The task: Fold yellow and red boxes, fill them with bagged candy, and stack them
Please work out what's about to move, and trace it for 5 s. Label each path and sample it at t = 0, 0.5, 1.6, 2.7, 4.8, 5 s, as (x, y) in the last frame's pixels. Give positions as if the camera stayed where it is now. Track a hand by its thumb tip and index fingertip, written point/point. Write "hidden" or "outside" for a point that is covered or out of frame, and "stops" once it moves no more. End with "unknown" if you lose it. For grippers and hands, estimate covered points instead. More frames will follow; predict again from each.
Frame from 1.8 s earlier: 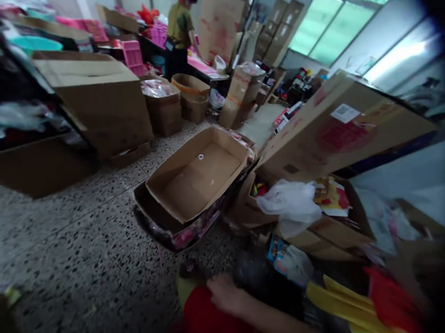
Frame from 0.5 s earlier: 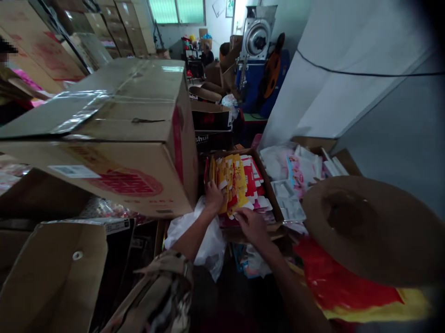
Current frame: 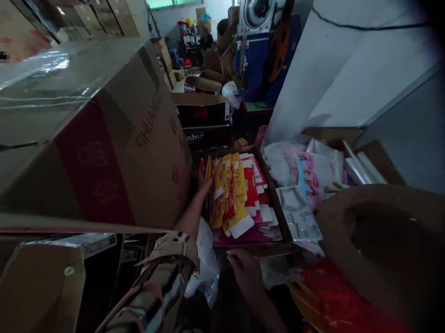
small bunch of flat yellow boxes: (211, 180) (209, 180) (205, 173) (203, 173) hidden hidden
left hand: (213, 173)/(209, 171) (211, 179)/(209, 178) (215, 185)/(204, 177) (208, 182)/(203, 172) unknown
right hand: (230, 255)/(226, 254) (231, 253)/(227, 253) (212, 171)/(215, 169) (211, 174)/(215, 173) unknown

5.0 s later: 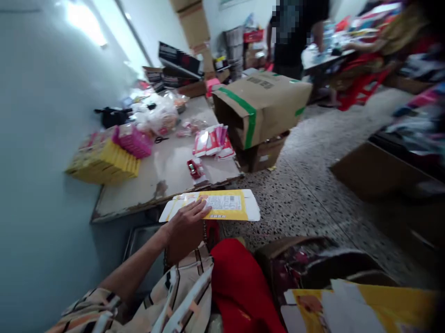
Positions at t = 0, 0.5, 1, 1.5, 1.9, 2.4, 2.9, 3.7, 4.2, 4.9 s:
small bunch of flat yellow boxes: (211, 205) (138, 223) (164, 179) (162, 184) (157, 187) (150, 182) (156, 182) (155, 174) hidden hidden
fanned stack of flat yellow boxes: hidden hidden (205, 152) (187, 161) (162, 159) (159, 184) (159, 181) (156, 174) (151, 176) (151, 176)
yellow candy box: hidden hidden hidden hidden hidden hidden hidden (156, 180) (163, 185) (165, 186)
left hand: (199, 217)/(209, 211) (136, 227)/(145, 217) (158, 188)/(165, 183) (167, 188)/(168, 185) (162, 186)/(163, 183) (144, 190)/(137, 183) (166, 196)/(162, 179) (158, 173)/(157, 169) (164, 184)/(164, 185) (171, 187)/(172, 180)

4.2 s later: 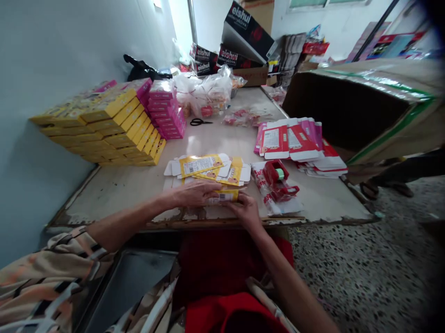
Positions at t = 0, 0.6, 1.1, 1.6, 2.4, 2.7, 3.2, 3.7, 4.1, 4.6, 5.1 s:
yellow candy box: (212, 196) (211, 198) (217, 179) (226, 224) (232, 253) (236, 251) (239, 248) (238, 251) (234, 222) (223, 211) (236, 220)
left hand: (218, 195)/(215, 197) (224, 203)/(222, 188) (227, 170)/(219, 171) (212, 191)/(199, 178) unknown
right hand: (222, 202)/(226, 200) (219, 203)/(216, 198) (226, 188)/(246, 172) (240, 212)/(231, 204) (252, 211)/(249, 219) (254, 210)/(255, 198) (254, 212)/(254, 211) (254, 232)/(253, 223) (305, 194)/(303, 181) (283, 179)/(286, 186) (293, 194)/(295, 201)

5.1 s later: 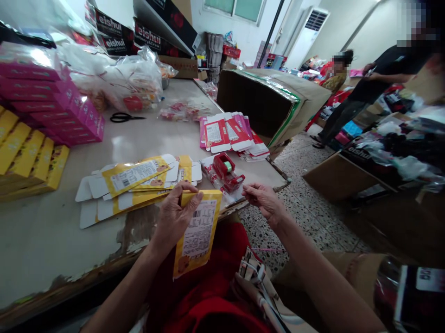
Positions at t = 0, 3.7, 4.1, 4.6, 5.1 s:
yellow candy box: (197, 231) outside (53, 214) (86, 207) (118, 201)
clear bag of candy: hidden (157, 135) (5, 111) (59, 134) hidden
left hand: (201, 194)/(196, 195) (26, 234)/outside (86, 226)/(19, 199) unknown
right hand: (242, 185)/(244, 190) (152, 125)/(159, 128) outside/(45, 125) (77, 168)/(94, 159) (95, 189)/(115, 212)

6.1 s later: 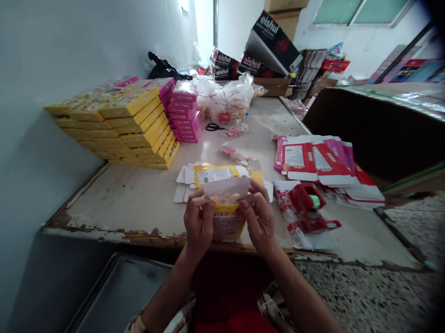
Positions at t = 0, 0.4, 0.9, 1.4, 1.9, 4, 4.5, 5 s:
yellow candy box: (227, 215) (227, 218) (229, 224) (228, 224) (237, 236) (306, 321) (187, 149) (187, 153)
left hand: (211, 205)/(213, 207) (215, 208)/(212, 204) (224, 212)/(219, 207) (217, 222)/(217, 212) (238, 214)/(233, 204) outside/(318, 279) (186, 154)/(190, 149) (218, 175)/(217, 162)
right hand: (244, 204)/(240, 208) (245, 204)/(236, 196) (239, 214)/(234, 204) (245, 223)/(237, 210) (334, 203)/(328, 182) unknown

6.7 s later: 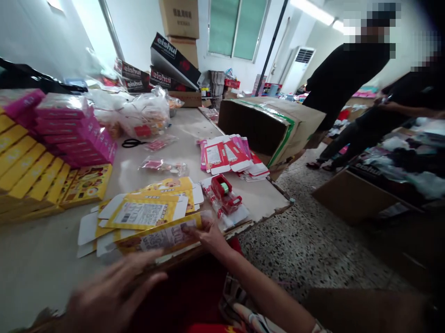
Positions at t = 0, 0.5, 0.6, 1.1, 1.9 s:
yellow candy box: (163, 237) (168, 241) (169, 241) (172, 239) (177, 274)
left hand: (163, 278)/(166, 259) (179, 237)/(177, 241) (179, 236)/(180, 237) (187, 233)/(171, 231) (149, 235)/(128, 233)
right hand: (181, 231)/(180, 226) (192, 239)/(184, 235) (186, 237)/(182, 233) (186, 235)/(182, 231) (175, 241)/(187, 206)

